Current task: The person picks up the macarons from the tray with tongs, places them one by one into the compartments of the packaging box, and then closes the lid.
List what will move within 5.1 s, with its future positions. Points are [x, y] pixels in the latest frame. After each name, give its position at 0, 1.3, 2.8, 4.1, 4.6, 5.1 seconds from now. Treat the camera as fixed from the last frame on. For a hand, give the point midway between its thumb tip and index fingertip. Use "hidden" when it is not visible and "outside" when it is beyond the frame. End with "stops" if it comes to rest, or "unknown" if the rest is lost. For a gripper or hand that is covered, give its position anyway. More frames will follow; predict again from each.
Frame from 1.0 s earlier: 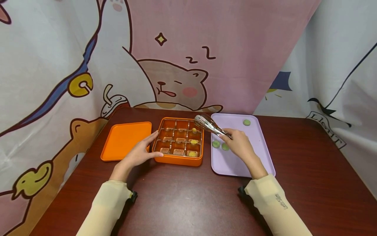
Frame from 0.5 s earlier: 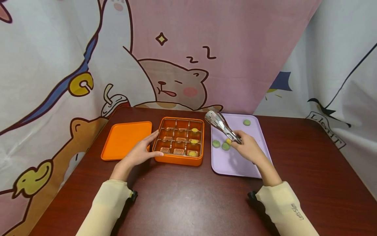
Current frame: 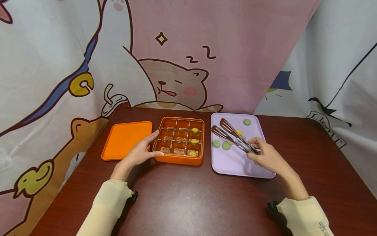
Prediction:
metal tongs: [235, 138] [251, 155] [253, 157] [239, 149] [228, 145] [213, 145]
green macaron: [226, 146] [226, 146] [228, 146] [216, 139] [203, 136] [190, 137]
right hand: [251, 149] [268, 164] [270, 165] [258, 158] [245, 154] [231, 154]

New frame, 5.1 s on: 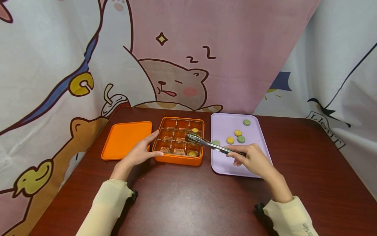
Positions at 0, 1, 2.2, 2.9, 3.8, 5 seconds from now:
metal tongs: [213, 146] [204, 150] [216, 147] [232, 146] [239, 149] [241, 152]
green macaron: [190, 137] [182, 144] [180, 151] stops
right hand: [231, 154] [221, 156] [233, 155] [247, 156] [255, 158] [258, 160]

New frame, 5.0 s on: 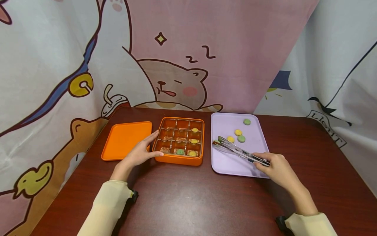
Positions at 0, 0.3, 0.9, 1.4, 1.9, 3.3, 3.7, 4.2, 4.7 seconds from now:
metal tongs: [242, 152] [242, 153] [241, 152] [242, 149] [242, 146] [226, 141] [219, 141] [212, 142] [207, 142]
green macaron: [216, 144] [216, 143] [216, 142] [217, 138] [218, 134] [203, 130] [197, 130] [189, 132] [185, 133]
right hand: [258, 160] [258, 160] [258, 160] [259, 157] [258, 155] [243, 149] [235, 148] [228, 149] [223, 149]

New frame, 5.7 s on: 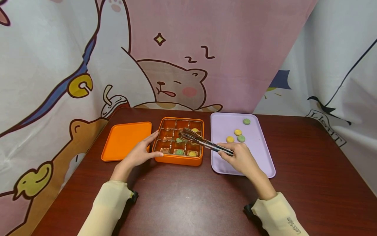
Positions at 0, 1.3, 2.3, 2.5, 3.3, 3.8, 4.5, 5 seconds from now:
metal tongs: [206, 142] [220, 137] [239, 135] [242, 135] [252, 140] [253, 143] [253, 148] [254, 149]
right hand: [222, 150] [236, 144] [254, 144] [257, 145] [268, 149] [270, 152] [270, 156] [271, 157]

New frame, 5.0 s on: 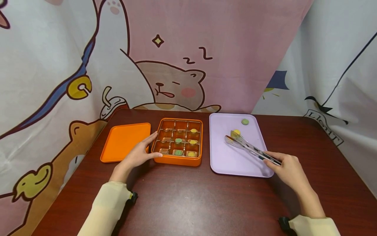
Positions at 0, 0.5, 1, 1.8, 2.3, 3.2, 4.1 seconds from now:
metal tongs: [253, 149] [253, 150] [254, 148] [244, 141] [234, 137] [214, 133] [202, 132]
yellow macaron: [230, 140] [232, 138] [232, 137] [222, 130] [212, 127] [195, 124] [181, 132]
right hand: [269, 157] [270, 158] [270, 156] [260, 149] [249, 143] [228, 140] [216, 138]

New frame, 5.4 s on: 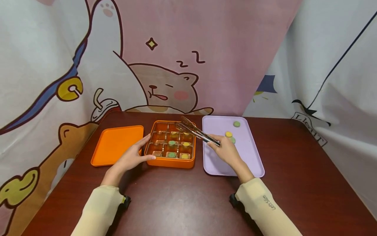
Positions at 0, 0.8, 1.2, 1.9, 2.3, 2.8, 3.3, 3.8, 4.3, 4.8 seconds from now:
metal tongs: [199, 132] [234, 133] [252, 141] [254, 151] [254, 151] [249, 149] [245, 147] [244, 147] [241, 146] [234, 143]
green macaron: [232, 140] [232, 140] [232, 140] [232, 140] [227, 138] [223, 137] [223, 137] [223, 137] [220, 134] [213, 131]
right hand: [212, 139] [249, 140] [267, 149] [270, 159] [270, 160] [264, 158] [259, 155] [259, 153] [256, 152] [249, 150]

